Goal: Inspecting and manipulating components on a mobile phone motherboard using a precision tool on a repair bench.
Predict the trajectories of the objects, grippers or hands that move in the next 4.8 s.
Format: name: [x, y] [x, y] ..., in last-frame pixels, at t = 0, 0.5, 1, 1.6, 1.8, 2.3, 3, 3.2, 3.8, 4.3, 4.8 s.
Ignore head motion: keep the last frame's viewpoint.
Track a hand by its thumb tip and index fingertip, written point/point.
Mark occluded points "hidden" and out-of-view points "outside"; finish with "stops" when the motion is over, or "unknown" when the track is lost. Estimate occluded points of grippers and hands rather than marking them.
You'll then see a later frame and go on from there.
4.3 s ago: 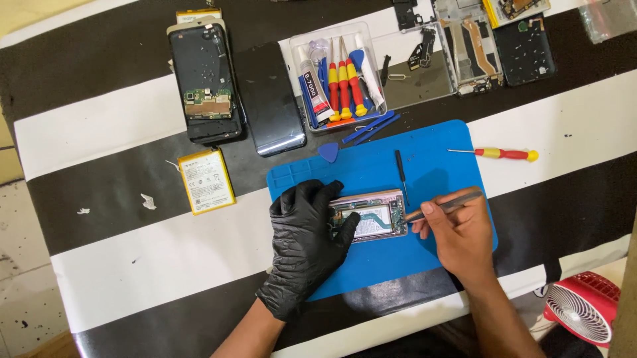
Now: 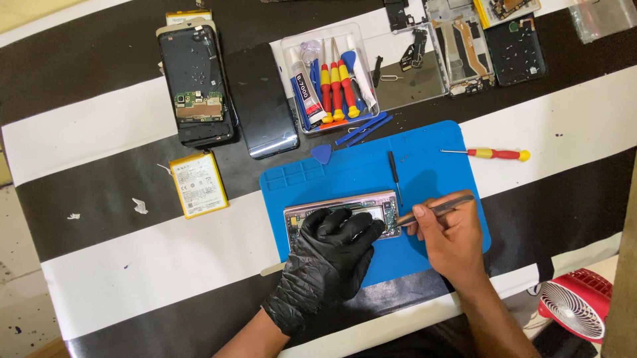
metal tweezers: [435, 210] [435, 209] [434, 210] [435, 209] [435, 209] [434, 210] [437, 209] [444, 206] [367, 211] stops
left hand: [372, 249]/[383, 223] [372, 249]/[382, 223] [369, 251]/[380, 224] [367, 251]/[375, 231] [367, 251]/[375, 229] [370, 252]/[379, 226] [370, 254]/[381, 225] [362, 250]/[371, 220] [310, 221]/[312, 194] [312, 221]/[313, 199] [321, 222]/[316, 199]
right hand: [423, 205]/[432, 207] [421, 204]/[430, 207] [415, 207]/[424, 209] [422, 205]/[429, 209] [421, 205]/[429, 208] [420, 205]/[428, 209] [421, 207]/[428, 210] [429, 205]/[437, 206] [359, 209]/[372, 211] [355, 210]/[368, 212] [353, 207]/[365, 211]

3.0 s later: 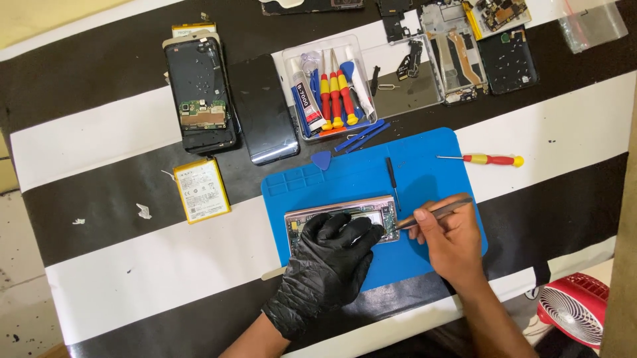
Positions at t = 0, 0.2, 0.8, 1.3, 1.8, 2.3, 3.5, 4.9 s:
metal tweezers: [434, 213] [442, 210] [366, 215] [367, 215] [365, 212] [366, 214] [379, 214] [423, 208]
left hand: [369, 257]/[380, 229] [362, 254]/[370, 224] [311, 225]/[312, 199] [312, 225]/[313, 204] [321, 226]/[316, 204] [321, 228]/[316, 204] [326, 231]/[318, 208] [327, 226]/[318, 203]
right hand: [419, 211]/[425, 214] [427, 209]/[434, 210] [358, 214]/[371, 215] [354, 215]/[367, 216] [352, 211]/[364, 215] [352, 211]/[361, 218] [368, 210]/[377, 215] [412, 205]/[419, 205]

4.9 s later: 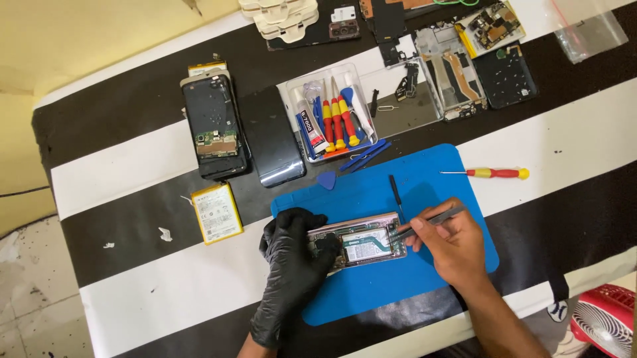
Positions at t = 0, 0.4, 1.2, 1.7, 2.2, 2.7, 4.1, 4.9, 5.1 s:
left hand: [333, 244]/[325, 221] [339, 246]/[325, 223] [307, 230]/[310, 220] [326, 233]/[327, 219] [328, 241]/[329, 217] [339, 245]/[330, 222] [304, 233]/[313, 222] [279, 237]/[289, 221] [280, 243]/[293, 222]

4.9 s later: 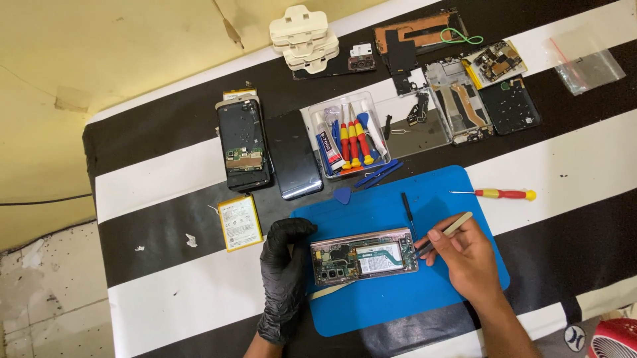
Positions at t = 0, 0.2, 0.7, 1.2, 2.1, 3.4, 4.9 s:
metal tweezers: [445, 233] [445, 233] [443, 234] [440, 234] [466, 231] [467, 232] [440, 141]
left hand: [298, 246]/[308, 230] [298, 252]/[311, 232] [314, 249]/[325, 228] [328, 246]/[332, 234] [333, 249]/[332, 234] [334, 243]/[335, 232] [330, 239]/[335, 232]
right hand: [431, 234]/[433, 232] [432, 233]/[434, 233] [430, 234]/[432, 233] [427, 233]/[429, 233] [453, 230]/[456, 229] [457, 229]/[459, 225] [425, 140]/[433, 131]

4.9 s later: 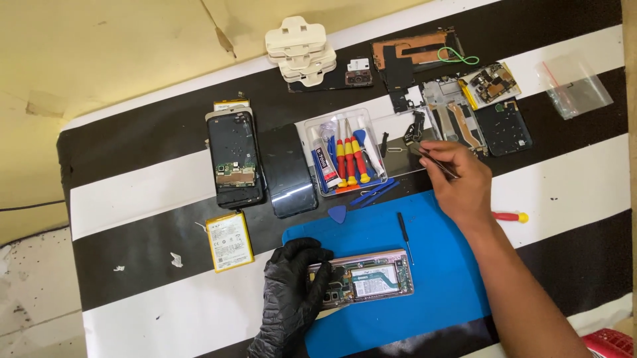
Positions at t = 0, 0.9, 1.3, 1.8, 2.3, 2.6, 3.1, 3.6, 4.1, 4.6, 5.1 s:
metal tweezers: [437, 164] [429, 156] [438, 156] [443, 80] [408, 90] [403, 101] [425, 94] [456, 122] [459, 116] stops
small black flex cable: [419, 121] [419, 121] [419, 121] [419, 121] [419, 121] [420, 130] [421, 121] [424, 119] [422, 117] [424, 136] [424, 136]
right hand: [422, 162]/[430, 154] [421, 157]/[424, 153] [426, 155]/[434, 145] [450, 85]/[455, 65] [413, 99]/[402, 91] [411, 106]/[397, 107] [433, 101]/[420, 96] [450, 132]/[459, 117] [449, 122]/[465, 112] [450, 120]/[472, 109] [452, 118]/[471, 103]

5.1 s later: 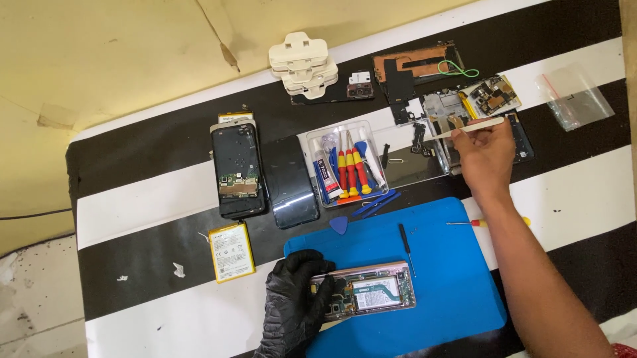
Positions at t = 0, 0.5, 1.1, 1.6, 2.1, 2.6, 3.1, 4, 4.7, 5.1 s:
metal tweezers: [465, 129] [456, 127] [458, 129] [460, 132] [447, 159] [454, 156] [467, 156] [454, 159] [464, 147] [494, 222]
wide black flex cable: [418, 140] [416, 139] [407, 141] [402, 155] stops
small black flex cable: [428, 152] [428, 152] [428, 152] [428, 152] [423, 147] [426, 143] [426, 144] [433, 134] [429, 130] [452, 202]
right hand: [453, 132]/[472, 118] [444, 131]/[461, 123] [444, 134]/[460, 122] [450, 140]/[464, 128] [441, 163]/[451, 156] [445, 157]/[458, 151] [458, 163]/[468, 153] [447, 160]/[455, 160] [456, 148]/[467, 148] [480, 220]/[497, 226]

